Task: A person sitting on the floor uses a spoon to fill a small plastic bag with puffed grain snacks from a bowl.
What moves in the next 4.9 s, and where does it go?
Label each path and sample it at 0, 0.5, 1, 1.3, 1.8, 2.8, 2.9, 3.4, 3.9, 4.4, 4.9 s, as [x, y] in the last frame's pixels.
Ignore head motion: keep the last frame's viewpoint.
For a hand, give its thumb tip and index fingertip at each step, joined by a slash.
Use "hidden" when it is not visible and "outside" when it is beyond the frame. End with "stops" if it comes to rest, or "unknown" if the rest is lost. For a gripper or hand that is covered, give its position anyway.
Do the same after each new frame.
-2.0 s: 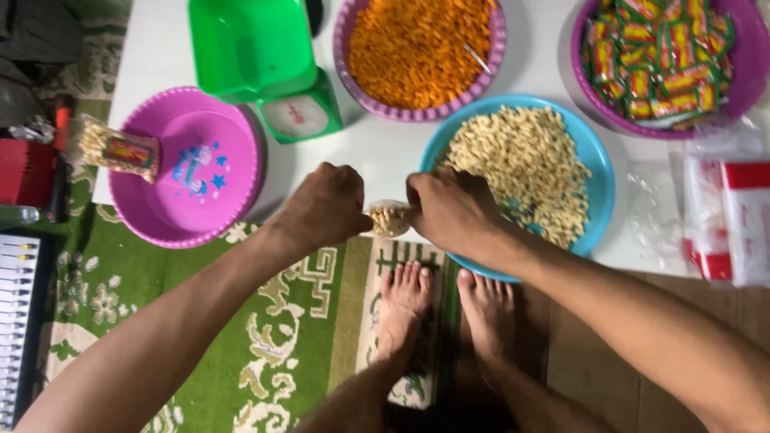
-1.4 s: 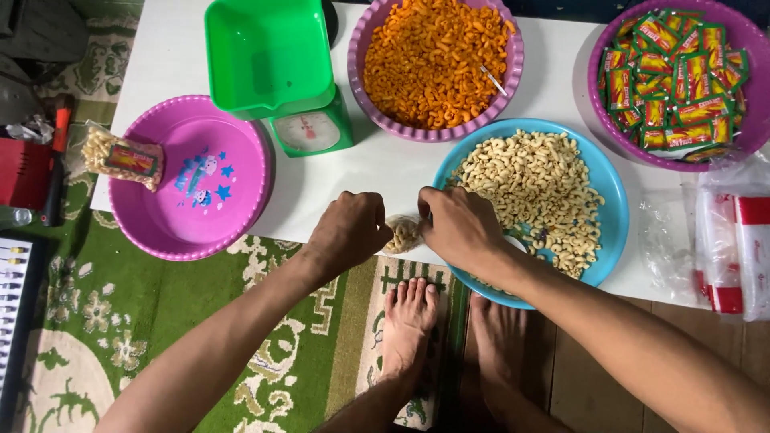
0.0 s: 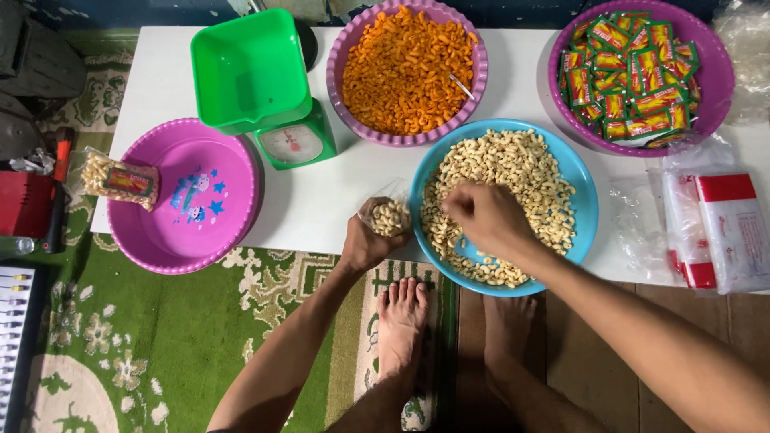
white plastic spoon: [509, 256] [509, 256] [509, 256] [509, 256] [509, 256] [509, 256] [509, 256] [502, 258] [511, 252] [497, 223] [533, 209]
left hand: [414, 234]/[397, 201] [413, 239]/[394, 205] [404, 227]/[414, 210] [418, 244]/[401, 205] [417, 246]/[403, 207] [407, 251]/[386, 206] [410, 250]/[387, 205] [406, 252]/[386, 206] [414, 234]/[391, 204] stops
right hand: [451, 205]/[447, 213] [435, 333]/[458, 340] [449, 308]/[454, 312] [587, 207]/[609, 205] [581, 270]/[588, 242] [555, 296]/[574, 270] [566, 292]/[586, 261] [524, 297]/[543, 282] [545, 277]/[548, 269] [509, 212]/[507, 198] [551, 198]/[549, 197]

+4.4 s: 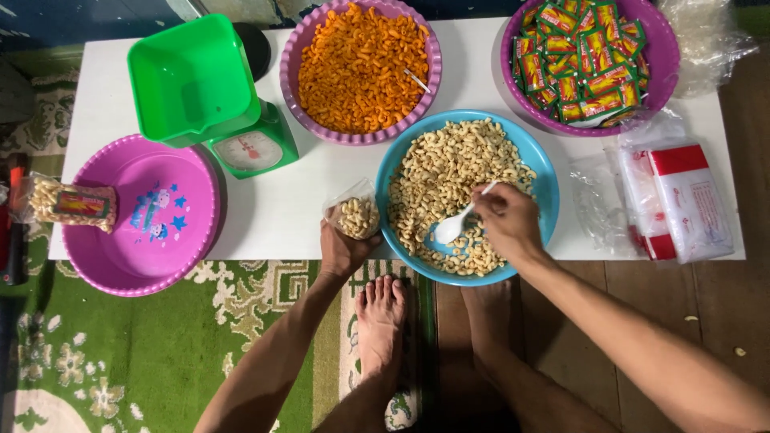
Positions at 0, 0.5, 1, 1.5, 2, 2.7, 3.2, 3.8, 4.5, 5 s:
white plastic spoon: [462, 216] [493, 200] [485, 213] [483, 213] [442, 198] [364, 224] [371, 226] [459, 204] [488, 213] [481, 214]
left hand: [392, 231]/[359, 201] [390, 234]/[361, 204] [391, 234]/[363, 206] [390, 236]/[359, 205] [384, 243]/[360, 213] stops
right hand: [474, 204]/[471, 190] [510, 188]/[508, 186] [502, 210]/[501, 205] [516, 211]/[514, 206] [484, 197]/[483, 189] [384, 240]/[374, 234] [395, 241]/[384, 236] [490, 205]/[488, 199] [511, 211]/[509, 208] [508, 214]/[506, 210]

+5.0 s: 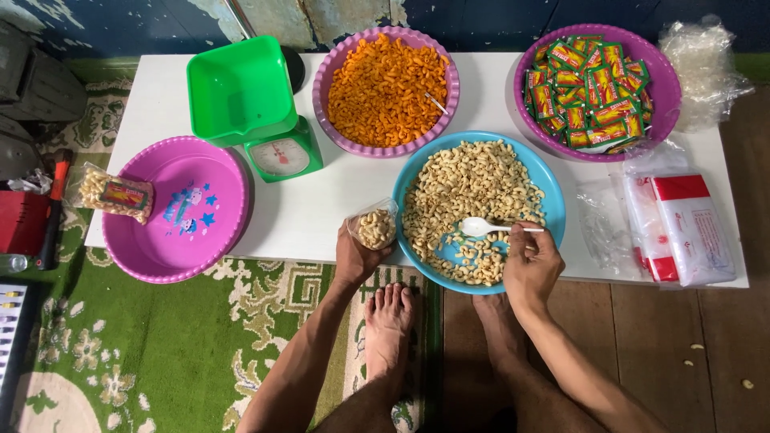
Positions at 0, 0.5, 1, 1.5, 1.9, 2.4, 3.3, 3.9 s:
white plastic spoon: [493, 227] [490, 230] [488, 230] [492, 229] [470, 217] [410, 211] [395, 233] [463, 202]
right hand: [519, 229]/[517, 226] [516, 231]/[516, 227] [512, 231]/[513, 227] [521, 232]/[521, 227] [504, 216]/[504, 212] [438, 217]/[435, 206] [406, 248]/[398, 242] [488, 209]/[488, 201]

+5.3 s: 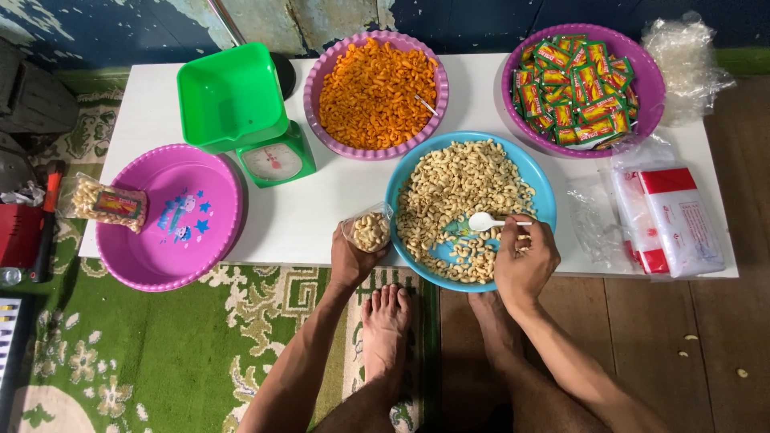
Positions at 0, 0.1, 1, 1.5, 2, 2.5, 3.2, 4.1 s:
white plastic spoon: [496, 223] [494, 223] [488, 220] [491, 220] [490, 218] [491, 219] [458, 218] [389, 220]
right hand: [512, 220]/[511, 216] [509, 221]/[508, 217] [508, 223]/[508, 218] [511, 227]/[512, 223] [507, 224]/[505, 221] [510, 225]/[510, 220] [488, 224]/[489, 216] [408, 238]/[401, 232]

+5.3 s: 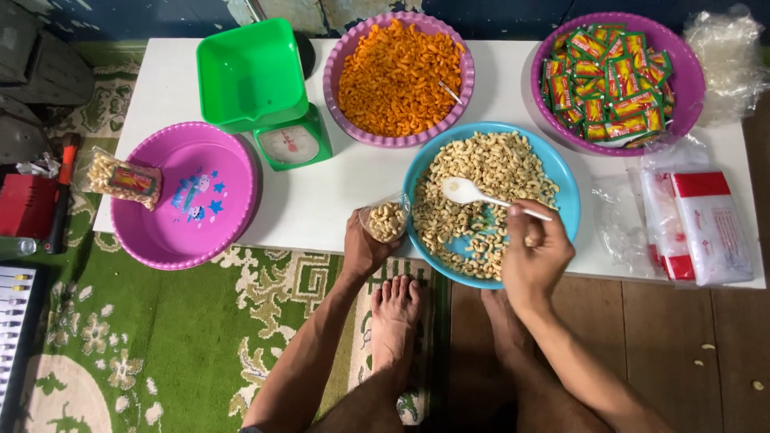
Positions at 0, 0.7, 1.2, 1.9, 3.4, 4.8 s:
white plastic spoon: [486, 198] [495, 222] [488, 226] [496, 216] [439, 203] [491, 235]
right hand: [511, 207]/[514, 199] [517, 223]/[518, 218] [506, 226]/[504, 222] [524, 220]/[523, 215] [468, 216]/[466, 207] [505, 236]/[505, 231]

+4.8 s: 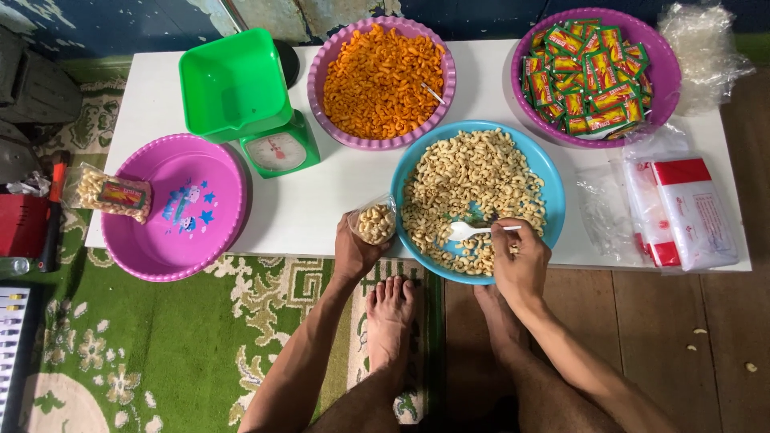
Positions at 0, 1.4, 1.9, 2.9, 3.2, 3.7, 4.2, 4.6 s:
white plastic spoon: [478, 230] [477, 224] [478, 221] [390, 217] [409, 214] [485, 220] [481, 223] [473, 223]
right hand: [492, 230]/[491, 225] [504, 224]/[501, 219] [508, 221]/[507, 218] [413, 235]/[407, 231] [433, 235]/[430, 230] [503, 221]/[504, 219] [499, 221]/[497, 219] [494, 225]/[492, 222]

